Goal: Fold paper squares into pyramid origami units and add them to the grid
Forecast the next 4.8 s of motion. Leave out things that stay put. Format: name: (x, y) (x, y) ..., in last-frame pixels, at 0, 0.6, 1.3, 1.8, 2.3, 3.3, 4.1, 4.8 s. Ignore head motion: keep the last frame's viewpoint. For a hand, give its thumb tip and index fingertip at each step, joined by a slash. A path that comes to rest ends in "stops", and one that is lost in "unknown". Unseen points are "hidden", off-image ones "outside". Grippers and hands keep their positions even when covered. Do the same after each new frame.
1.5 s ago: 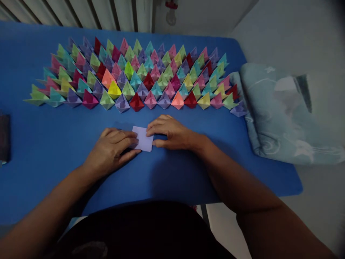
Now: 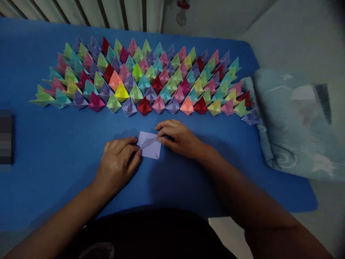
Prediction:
left hand: (140, 151)/(139, 151) (138, 147)/(136, 152) (138, 145)/(136, 151) (138, 144)/(135, 150) (137, 147)/(137, 142) (134, 152)/(148, 146) (137, 158)/(142, 155) (140, 153)/(143, 150)
right hand: (157, 139)/(157, 141) (155, 136)/(160, 139) (158, 136)/(160, 138) (158, 135)/(160, 139) (159, 135)/(159, 134) (151, 140)/(144, 142) (158, 153)/(149, 147) (159, 155)/(146, 149)

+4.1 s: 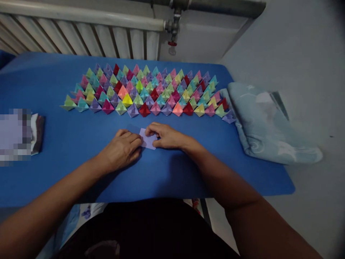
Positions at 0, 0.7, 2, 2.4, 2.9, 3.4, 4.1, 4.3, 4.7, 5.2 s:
left hand: (139, 147)/(143, 146) (142, 143)/(144, 142) (142, 139)/(139, 141) (141, 138)/(137, 143) (141, 138)/(137, 142) (139, 139)/(140, 138) (140, 142)/(147, 142) (142, 139)/(147, 140) (147, 137)/(148, 134) (141, 137)/(143, 134)
right hand: (155, 143)/(148, 138) (156, 144)/(146, 140) (147, 137)/(148, 138) (148, 136)/(148, 136) (146, 135)/(143, 137) (145, 135)/(140, 133) (144, 128)/(140, 126) (157, 123)/(153, 123) (160, 133)/(155, 130) (163, 130)/(158, 127)

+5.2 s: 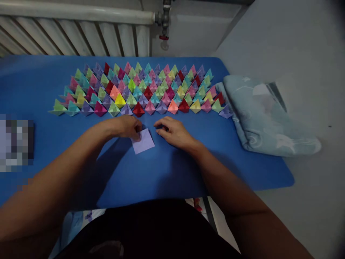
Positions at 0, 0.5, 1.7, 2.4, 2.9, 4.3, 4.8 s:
lavender folded origami paper: (142, 141) (136, 129) (138, 144) (141, 145) (142, 145) (142, 145) (139, 145)
left hand: (137, 139)/(138, 135) (140, 135)/(134, 134) (131, 141)/(133, 144) (131, 152)/(135, 151) (133, 145)/(131, 148) (134, 153)/(141, 148) (133, 155)/(141, 150)
right hand: (158, 130)/(153, 127) (136, 134)/(140, 136) (141, 142)/(139, 142) (149, 149)/(148, 150) (148, 145)/(152, 150) (149, 145)/(152, 149) (148, 148)/(139, 143)

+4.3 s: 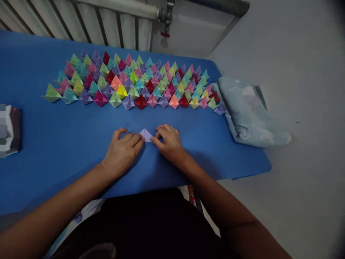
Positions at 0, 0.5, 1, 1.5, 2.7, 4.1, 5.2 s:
left hand: (139, 143)/(145, 139) (139, 145)/(145, 141) (132, 152)/(141, 142) (131, 151)/(141, 141) (137, 148)/(146, 142) (145, 137)/(142, 134) (147, 136)/(146, 136)
right hand: (151, 136)/(155, 140) (151, 139)/(141, 134) (152, 140)/(142, 134) (151, 139)/(140, 134) (138, 147)/(136, 136) (164, 143)/(160, 138) (163, 143)/(159, 138)

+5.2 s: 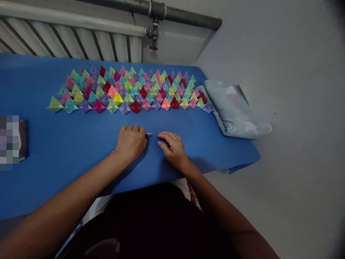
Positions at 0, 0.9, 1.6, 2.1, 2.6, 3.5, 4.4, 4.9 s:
lavender folded origami paper: (147, 135) (139, 141) (143, 134) (142, 134) (142, 134) (139, 142) (136, 143) (136, 143)
left hand: (143, 136)/(142, 136) (140, 140)/(138, 140) (138, 135)/(140, 134) (135, 134)/(139, 128) (134, 136)/(138, 134) (136, 131)/(136, 135) (134, 131)/(131, 138) (136, 135)/(131, 142)
right hand: (159, 141)/(155, 137) (145, 140)/(144, 133) (145, 136)/(141, 129) (148, 133)/(141, 129) (151, 133)/(144, 133) (136, 143)/(138, 140) (135, 147)/(139, 153) (134, 147)/(138, 154)

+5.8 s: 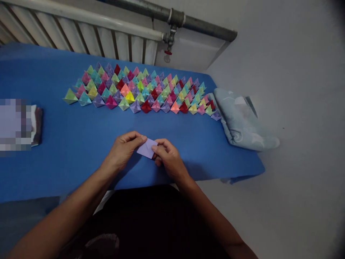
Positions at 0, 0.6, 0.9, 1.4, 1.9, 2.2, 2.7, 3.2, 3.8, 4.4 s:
lavender folded origami paper: (147, 148) (150, 153) (150, 153) (149, 155) (149, 160) stops
left hand: (148, 137)/(144, 143) (149, 150)/(148, 144) (148, 149)/(147, 144) (145, 152)/(144, 146) (142, 157)/(146, 155) (146, 159)/(150, 163) (146, 165)/(149, 161) (146, 161)/(147, 161) (148, 157)/(145, 159) (148, 155)/(144, 155)
right hand: (151, 146)/(153, 146) (154, 150)/(156, 146) (155, 148)/(156, 147) (154, 152)/(152, 152) (153, 158)/(147, 155) (157, 160)/(147, 158) (157, 165)/(150, 160) (156, 163)/(151, 161) (156, 157)/(153, 159) (155, 159)/(152, 156)

